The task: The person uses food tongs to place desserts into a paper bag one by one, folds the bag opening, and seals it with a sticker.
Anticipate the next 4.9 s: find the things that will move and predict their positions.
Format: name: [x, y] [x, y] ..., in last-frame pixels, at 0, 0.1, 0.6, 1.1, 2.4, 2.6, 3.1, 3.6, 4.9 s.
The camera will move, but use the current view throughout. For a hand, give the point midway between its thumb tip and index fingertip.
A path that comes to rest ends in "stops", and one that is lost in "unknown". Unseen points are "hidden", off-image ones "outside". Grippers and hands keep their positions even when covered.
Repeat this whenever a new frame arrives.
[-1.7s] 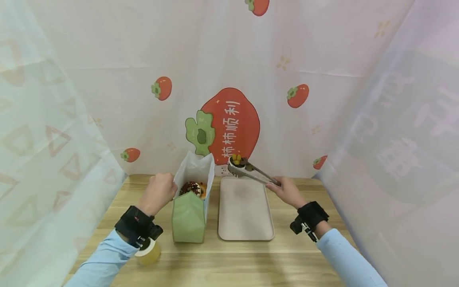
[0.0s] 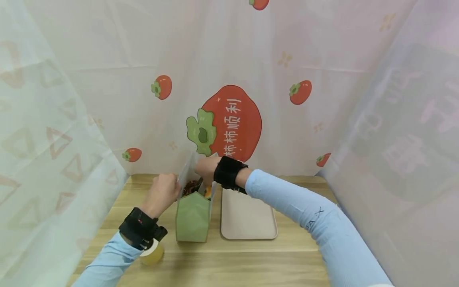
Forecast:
metal food tongs: [201, 183] [202, 184] [214, 172] [274, 150] [266, 208] stops
left hand: [170, 188] [171, 188] [169, 187] [168, 188] [168, 189] [168, 189] [171, 192] [183, 197] [169, 202]
right hand: [203, 183] [201, 183] [217, 173] [266, 164] [262, 223] [263, 225] [250, 181] [197, 154] [199, 163]

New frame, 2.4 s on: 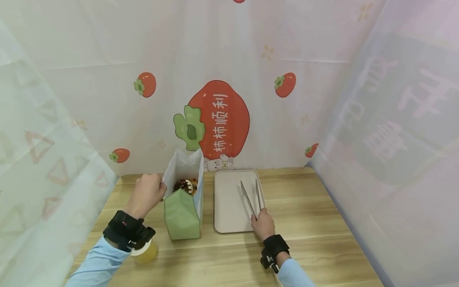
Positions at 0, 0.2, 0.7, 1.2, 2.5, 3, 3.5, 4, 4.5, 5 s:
landscape-print paper bag: [184, 202] [184, 202] [184, 202] [183, 197] [185, 199] [195, 201] [219, 226] [230, 242] [238, 242] [238, 243]
left hand: [155, 188] [155, 188] [159, 191] [172, 195] [157, 201] [160, 187] [188, 205] [203, 222] [211, 225] [213, 224]
right hand: [254, 216] [254, 219] [239, 176] [185, 152] [187, 161] [214, 168] [247, 201] [259, 221] [266, 225] [262, 225]

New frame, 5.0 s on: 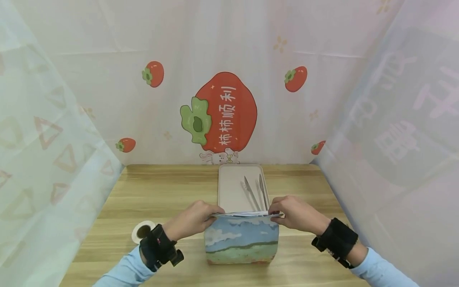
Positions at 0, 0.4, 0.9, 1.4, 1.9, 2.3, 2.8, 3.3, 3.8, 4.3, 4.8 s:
left hand: [218, 219] [218, 217] [218, 218] [216, 218] [216, 221] [221, 225] [220, 224] [227, 221] [230, 222] [226, 222] [236, 221]
right hand: [267, 222] [266, 219] [265, 218] [266, 218] [264, 222] [261, 225] [244, 221] [238, 220] [251, 221] [263, 219] [265, 220]

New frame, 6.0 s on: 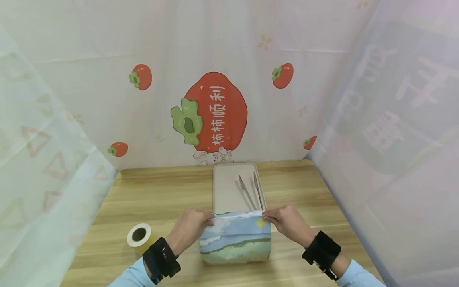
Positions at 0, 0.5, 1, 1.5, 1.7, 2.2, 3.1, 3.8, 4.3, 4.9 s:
left hand: [211, 224] [206, 223] [204, 222] [201, 222] [179, 215] [132, 235] [141, 238] stops
right hand: [261, 219] [261, 218] [262, 218] [255, 217] [233, 221] [149, 236] [144, 232] stops

